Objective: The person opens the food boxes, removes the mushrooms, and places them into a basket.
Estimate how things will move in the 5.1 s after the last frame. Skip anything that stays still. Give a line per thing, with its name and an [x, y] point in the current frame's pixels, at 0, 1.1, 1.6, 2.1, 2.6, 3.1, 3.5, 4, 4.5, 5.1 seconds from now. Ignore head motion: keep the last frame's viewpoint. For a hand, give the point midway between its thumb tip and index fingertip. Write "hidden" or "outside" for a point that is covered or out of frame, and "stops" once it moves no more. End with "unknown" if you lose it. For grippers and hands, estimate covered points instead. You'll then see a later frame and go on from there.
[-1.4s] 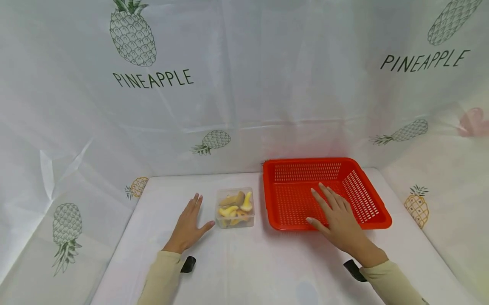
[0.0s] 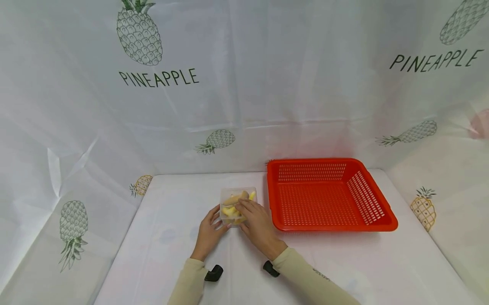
large tan mushroom: [235, 199] [235, 199] [235, 199] [235, 199] [235, 199] [235, 199] [235, 199] [234, 201] [235, 200] [251, 193]
right hand: [238, 217] [236, 213] [237, 202] [241, 183] [244, 176] [244, 174] [239, 199] [242, 205] [244, 205] [264, 201]

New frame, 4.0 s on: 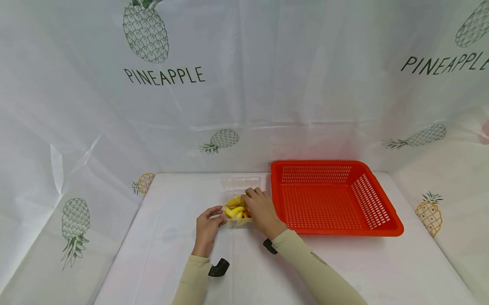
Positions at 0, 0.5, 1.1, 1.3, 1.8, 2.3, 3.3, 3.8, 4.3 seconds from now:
large tan mushroom: [238, 202] [238, 201] [255, 194] [271, 193] [292, 195] [296, 197] [303, 219] stops
right hand: [246, 206] [247, 206] [268, 203] [284, 204] [305, 205] [309, 204] [264, 206] [257, 206] [257, 209]

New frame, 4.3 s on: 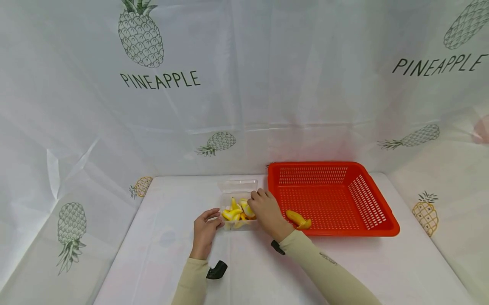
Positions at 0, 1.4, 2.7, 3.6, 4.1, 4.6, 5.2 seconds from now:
small yellow chanterelle mushroom: [249, 208] [297, 189] [292, 186] stops
small yellow chanterelle mushroom: [231, 214] [231, 214] [231, 214] [231, 214] [228, 213] [228, 213] [252, 198]
right hand: [254, 210] [306, 191] [294, 198] [233, 215] [226, 218] [229, 215] [253, 208]

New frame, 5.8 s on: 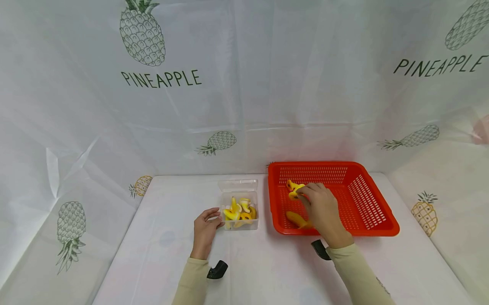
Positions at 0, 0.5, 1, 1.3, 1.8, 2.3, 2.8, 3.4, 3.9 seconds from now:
small yellow chanterelle mushroom: [296, 191] [309, 195] [318, 213] [324, 224] stops
right hand: [300, 199] [313, 200] [305, 202] [282, 206] [244, 212] [238, 215] [236, 219] [235, 220] [238, 217]

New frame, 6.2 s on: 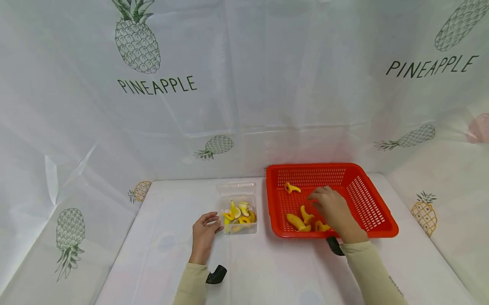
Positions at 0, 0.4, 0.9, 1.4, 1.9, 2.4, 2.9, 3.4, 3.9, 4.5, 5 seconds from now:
small yellow chanterelle mushroom: [235, 211] [235, 211] [235, 211] [235, 211] [235, 211] [235, 211] [235, 212] [237, 212] [242, 206] [276, 199] [294, 196]
right hand: [312, 207] [286, 208] [248, 213] [234, 214] [233, 215] [233, 215] [238, 216] [240, 215] [247, 209] [285, 203] [302, 202]

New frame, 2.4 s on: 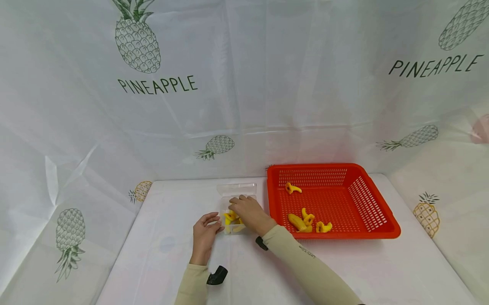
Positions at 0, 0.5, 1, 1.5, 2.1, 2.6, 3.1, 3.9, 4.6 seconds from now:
small yellow chanterelle mushroom: [235, 214] [235, 212] [238, 213] [243, 207] [277, 200] [295, 197] [284, 204] stops
right hand: [234, 216] [239, 216] [241, 216] [248, 210] [286, 204] [303, 202] [302, 203] [250, 217] [238, 222]

